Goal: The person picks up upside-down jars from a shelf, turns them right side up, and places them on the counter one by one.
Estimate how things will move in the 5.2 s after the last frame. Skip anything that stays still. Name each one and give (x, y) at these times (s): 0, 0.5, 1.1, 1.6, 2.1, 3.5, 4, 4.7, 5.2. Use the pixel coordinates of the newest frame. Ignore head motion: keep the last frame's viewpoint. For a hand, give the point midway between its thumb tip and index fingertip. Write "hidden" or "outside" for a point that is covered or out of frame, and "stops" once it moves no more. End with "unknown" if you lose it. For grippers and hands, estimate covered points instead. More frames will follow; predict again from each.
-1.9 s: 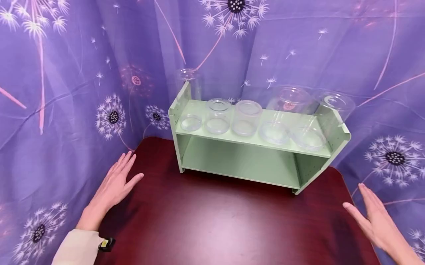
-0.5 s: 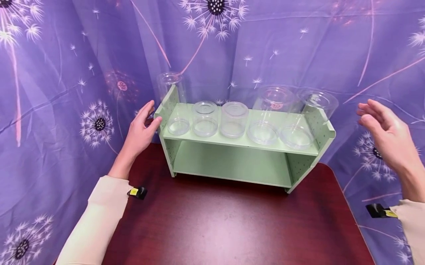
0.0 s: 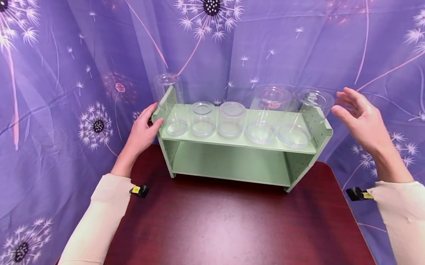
wide clear plastic jar with lid: (304, 118) (304, 118) (304, 117) (304, 118) (304, 118) (344, 116) (344, 140) (343, 172) (316, 191)
right hand: (341, 99) (325, 99) (322, 100) (322, 100) (321, 102) (372, 99) unknown

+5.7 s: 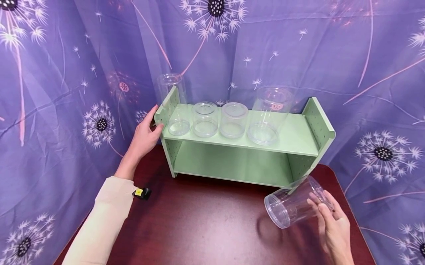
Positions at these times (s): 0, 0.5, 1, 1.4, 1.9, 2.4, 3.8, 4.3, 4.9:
wide clear plastic jar with lid: (297, 202) (281, 205) (269, 205) (261, 206) (255, 206) (246, 205) (236, 199) (231, 197) (215, 190)
left hand: (162, 115) (156, 136) (161, 166) (183, 183) (202, 195) (217, 205) (219, 201) (211, 195) (194, 186)
right hand: (324, 197) (307, 199) (293, 198) (286, 199) (280, 198) (272, 196) (261, 197) (264, 194) (299, 174)

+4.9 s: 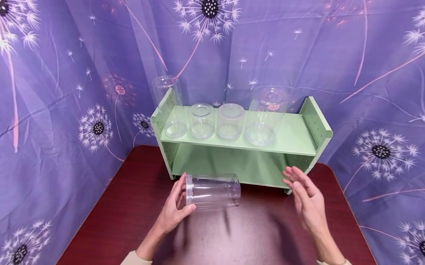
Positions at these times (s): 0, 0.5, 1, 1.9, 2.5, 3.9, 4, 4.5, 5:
wide clear plastic jar with lid: (212, 191) (190, 187) (171, 188) (158, 189) (158, 191) (160, 194) stops
left hand: (191, 189) (170, 182) (156, 180) (150, 180) (155, 181) (158, 184) stops
right hand: (296, 174) (339, 152) (341, 129) (326, 123) stops

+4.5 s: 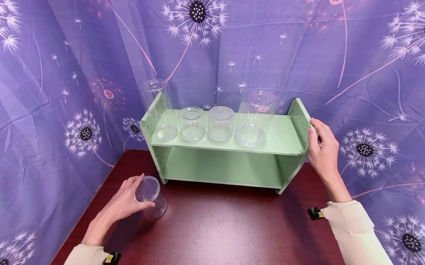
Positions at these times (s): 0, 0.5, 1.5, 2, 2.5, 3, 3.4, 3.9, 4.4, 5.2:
tall narrow clear plastic jar with lid: (160, 110) (160, 110) (160, 110) (160, 110) (160, 110) (161, 111) (161, 110) (158, 112) (156, 119) (158, 147)
left hand: (151, 189) (151, 188) (130, 143) (134, 109) (146, 91) (157, 86) (160, 87) (158, 87) (156, 95) (161, 127)

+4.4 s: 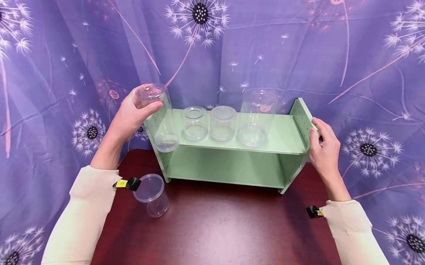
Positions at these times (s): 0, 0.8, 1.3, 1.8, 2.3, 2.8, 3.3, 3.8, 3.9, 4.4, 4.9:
tall narrow clear plastic jar with lid: (159, 119) (162, 145) (179, 166) (196, 182) (204, 190) (210, 194) (218, 197) (220, 197) (221, 197) (223, 197) (230, 197)
left hand: (160, 95) (164, 126) (181, 146) (197, 165) (202, 173) (204, 175) stops
right hand: (315, 124) (315, 123) (315, 122) (319, 121) (332, 145) (311, 183) (270, 200) (246, 209) (243, 210) (239, 212) (246, 212)

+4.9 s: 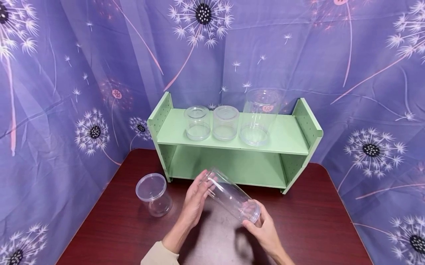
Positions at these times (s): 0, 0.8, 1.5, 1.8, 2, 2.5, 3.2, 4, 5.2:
tall narrow clear plastic jar with lid: (232, 197) (256, 197) (281, 204) (295, 203) (304, 201) (324, 200) (327, 201) (306, 204) (305, 208)
left hand: (209, 176) (178, 153) (139, 119) (145, 114) (152, 114) (158, 114) stops
right hand: (248, 212) (281, 202) (310, 203) (322, 201) (331, 199) (351, 199) (343, 190) (315, 192) (314, 197)

